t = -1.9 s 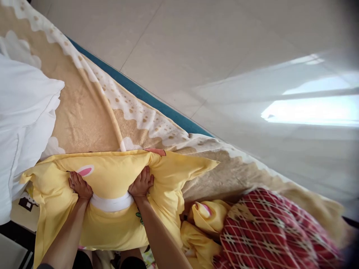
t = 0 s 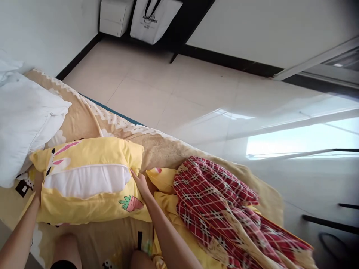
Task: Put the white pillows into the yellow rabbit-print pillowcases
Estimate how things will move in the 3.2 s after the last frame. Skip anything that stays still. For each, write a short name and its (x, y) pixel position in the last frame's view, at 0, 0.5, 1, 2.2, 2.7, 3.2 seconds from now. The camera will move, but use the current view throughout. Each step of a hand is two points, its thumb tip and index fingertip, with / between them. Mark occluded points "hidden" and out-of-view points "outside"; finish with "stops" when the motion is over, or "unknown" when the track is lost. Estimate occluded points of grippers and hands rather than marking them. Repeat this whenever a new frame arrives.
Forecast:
pillow in yellow rabbit-print pillowcase: (91, 179) (147, 117) (100, 175) (99, 170) (98, 167) (98, 172)
right hand: (136, 164)/(135, 170) (243, 146)/(228, 147) (161, 173)/(157, 167) (131, 149)/(135, 142) (131, 150)/(135, 143) (134, 143)/(137, 136)

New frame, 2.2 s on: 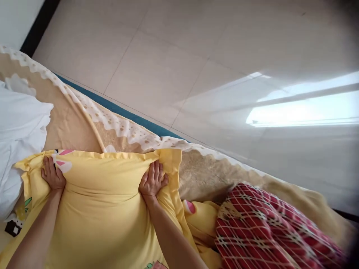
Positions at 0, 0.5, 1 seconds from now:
left hand: (59, 170)/(51, 160) (61, 164)/(52, 154) (57, 156)/(50, 147)
right hand: (145, 174)/(151, 162) (145, 174)/(150, 162) (150, 168)/(154, 156)

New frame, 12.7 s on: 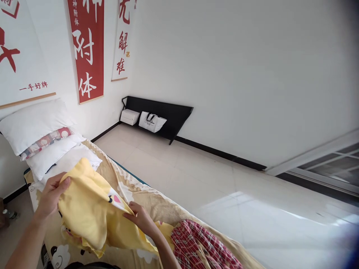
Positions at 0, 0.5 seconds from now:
empty yellow rabbit-print pillowcase: (98, 213) (108, 213)
left hand: (70, 177)/(70, 185) (57, 171)/(57, 174)
right hand: (123, 212)/(127, 216) (149, 211)/(147, 216)

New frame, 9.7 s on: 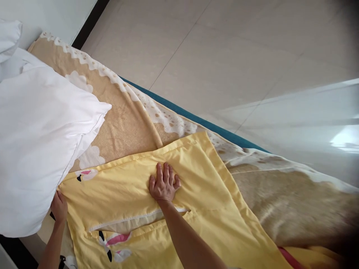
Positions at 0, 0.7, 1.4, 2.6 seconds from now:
empty yellow rabbit-print pillowcase: (157, 209) (149, 210) stops

